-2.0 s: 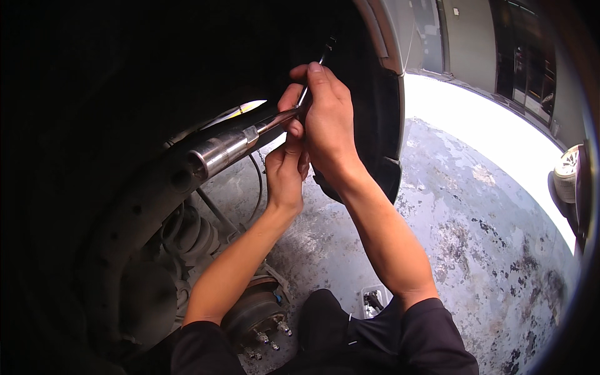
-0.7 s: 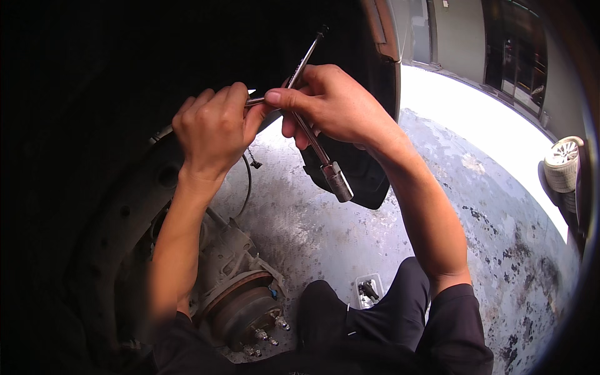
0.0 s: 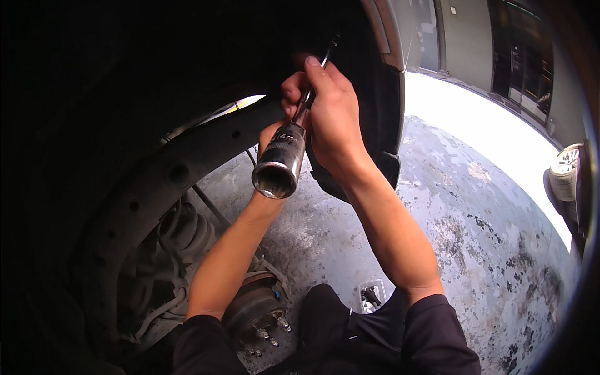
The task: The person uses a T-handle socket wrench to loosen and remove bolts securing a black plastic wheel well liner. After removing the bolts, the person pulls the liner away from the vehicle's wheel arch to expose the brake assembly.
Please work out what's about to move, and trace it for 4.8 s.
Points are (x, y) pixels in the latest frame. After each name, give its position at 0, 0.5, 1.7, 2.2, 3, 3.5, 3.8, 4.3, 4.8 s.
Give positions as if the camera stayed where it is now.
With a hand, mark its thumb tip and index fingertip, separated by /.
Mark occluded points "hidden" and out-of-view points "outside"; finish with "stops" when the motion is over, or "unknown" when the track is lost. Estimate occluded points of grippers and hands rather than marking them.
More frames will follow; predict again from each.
chrome three-way socket wrench: (303, 108) (302, 108) (288, 93) (298, 100) (281, 96) (296, 94) (292, 92) (321, 109) (289, 82)
left hand: (301, 115)/(308, 121) (280, 114)/(287, 115) (213, 67)/(215, 96) (291, 116)/(293, 137) (155, 60)/(188, 100) (259, 103)/(238, 94) (262, 97)/(233, 97) (317, 125)/(342, 136) (301, 164)/(276, 131)
right hand: (311, 62)/(290, 64) (308, 105)/(278, 112) (315, 65)/(289, 72) (310, 72)/(282, 96) (253, 96)/(272, 113) (280, 82)/(286, 114) (332, 58)/(298, 48) (322, 69)/(307, 72) (301, 55)/(290, 60)

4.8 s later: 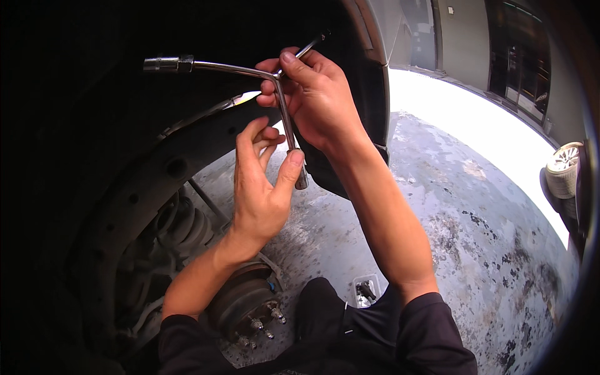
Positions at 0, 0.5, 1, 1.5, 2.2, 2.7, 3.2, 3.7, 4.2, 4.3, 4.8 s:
chrome three-way socket wrench: (277, 78) (271, 89) (276, 88) (257, 82) (276, 105) (283, 91) (274, 88) (274, 89) (281, 91) (276, 93) (281, 96)
left hand: (287, 150)/(264, 122) (211, 99)/(216, 75) (230, 108)/(237, 96) (222, 92)/(204, 89) (283, 126)/(297, 127) (267, 131)/(252, 136) (237, 67)/(218, 92) (240, 76)/(252, 93) (253, 112)/(242, 110) (241, 98)/(226, 99) (287, 111)/(309, 143)
right hand: (287, 53)/(278, 58) (281, 63)/(271, 63) (296, 53)/(279, 53) (271, 57)/(262, 62) (276, 57)/(285, 77) (263, 89)/(281, 93) (288, 100)/(275, 70) (279, 100)/(264, 79) (248, 89)/(280, 85) (247, 88)/(274, 82) (272, 94)/(272, 87)

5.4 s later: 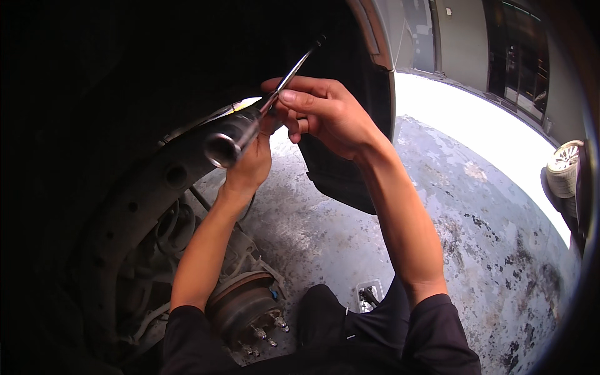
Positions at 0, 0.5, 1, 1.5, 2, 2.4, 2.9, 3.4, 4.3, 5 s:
chrome three-way socket wrench: (275, 97) (282, 96) (288, 102) (290, 131) (306, 142) (314, 165) (319, 168) (311, 141) (283, 99) (286, 102)
left hand: (269, 115)/(270, 128) (278, 138)/(279, 140) (256, 73)/(257, 77) (311, 37)/(297, 28) (329, 25)/(322, 21) (335, 26)/(324, 23) (333, 25)/(327, 26) (317, 18)/(311, 18) (299, 21)/(274, 26) (336, 41)/(320, 39)
right hand: (274, 93)/(267, 97) (268, 83)/(256, 73) (285, 88)/(272, 77) (292, 109)/(279, 120) (305, 120)/(299, 123) (313, 141)/(305, 146) (315, 147)/(309, 152) (311, 118)/(304, 125) (281, 68)/(273, 75) (299, 91)/(284, 87)

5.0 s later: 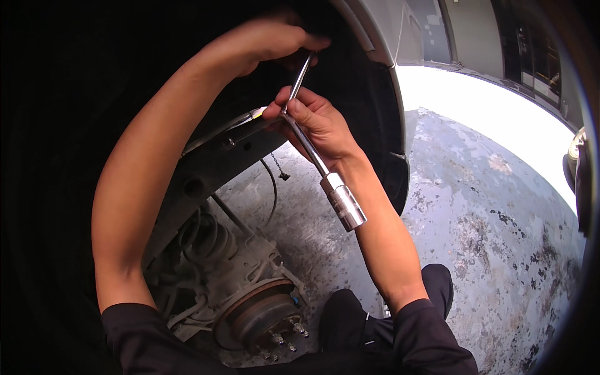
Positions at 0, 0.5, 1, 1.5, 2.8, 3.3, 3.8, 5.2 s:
chrome three-way socket wrench: (284, 112) (284, 119) (287, 120) (297, 125) (422, 244) (425, 214) (386, 212) (374, 219)
left hand: (327, 43)/(314, 42) (318, 40)/(303, 36) (328, 58)/(296, 53) (327, 52)/(312, 55) (378, 306)/(372, 305) (385, 304)/(379, 302) (388, 221)/(374, 211) (439, 273)/(435, 267)
right hand: (293, 101)/(278, 98) (282, 102)/(270, 109) (277, 108)/(284, 118) (298, 87)/(286, 97) (415, 243)/(416, 248) (420, 206)/(418, 217) (383, 197)/(378, 206) (359, 187)/(355, 187)

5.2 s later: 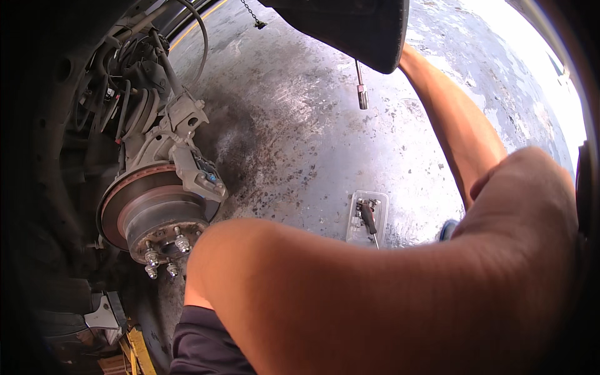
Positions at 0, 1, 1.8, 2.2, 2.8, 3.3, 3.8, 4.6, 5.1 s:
chrome three-way socket wrench: (360, 80) (342, 53) (327, 64) (332, 61) (321, 68) (331, 58) (342, 57) (352, 48) (346, 51)
left hand: (444, 259)/(444, 239) (360, 86)/(339, 74) (333, 70)/(333, 88) (331, 64)/(322, 76) (322, 66)/(316, 60) (329, 48)/(312, 49) (343, 40)/(328, 40) (330, 26)/(341, 40) (327, 28)/(332, 35)
right hand: (335, 20)/(331, 22) (306, 33)/(299, 33) (360, 39)/(354, 41) (398, 69)/(371, 65) (351, 120)/(320, 95) (343, 76)/(320, 54) (332, 66)/(344, 57) (366, 54)/(349, 46) (338, 58)/(344, 55)

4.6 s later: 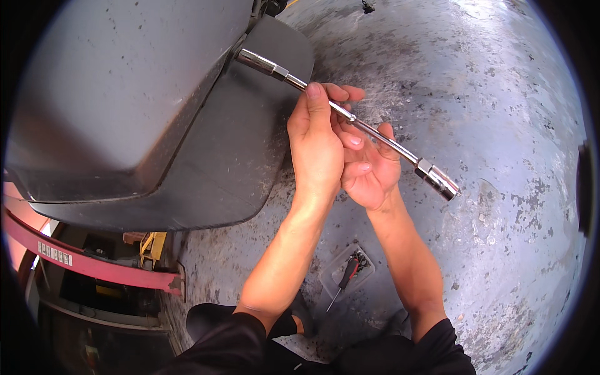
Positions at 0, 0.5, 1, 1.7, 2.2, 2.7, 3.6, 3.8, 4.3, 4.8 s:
chrome three-way socket wrench: (352, 117) (352, 114) (348, 115) (348, 120) (352, 115) (346, 128) (343, 121) (346, 125) (347, 135) (352, 126)
left hand: (309, 84)/(344, 98) (307, 85)/(333, 86) (299, 83)/(325, 89) (294, 86)/(325, 89) (297, 84)/(327, 84) (284, 86)/(322, 89) (281, 89)/(311, 84) (281, 83)/(307, 75) (266, 61)/(295, 63) (263, 61)/(297, 67)
right hand: (385, 127)/(353, 111) (352, 115)/(349, 120) (373, 122)/(342, 109) (383, 109)/(340, 132) (330, 129)/(351, 107) (343, 138)/(351, 125) (353, 128)/(337, 101) (352, 129)/(349, 107) (348, 138)/(351, 146) (376, 127)/(342, 107)

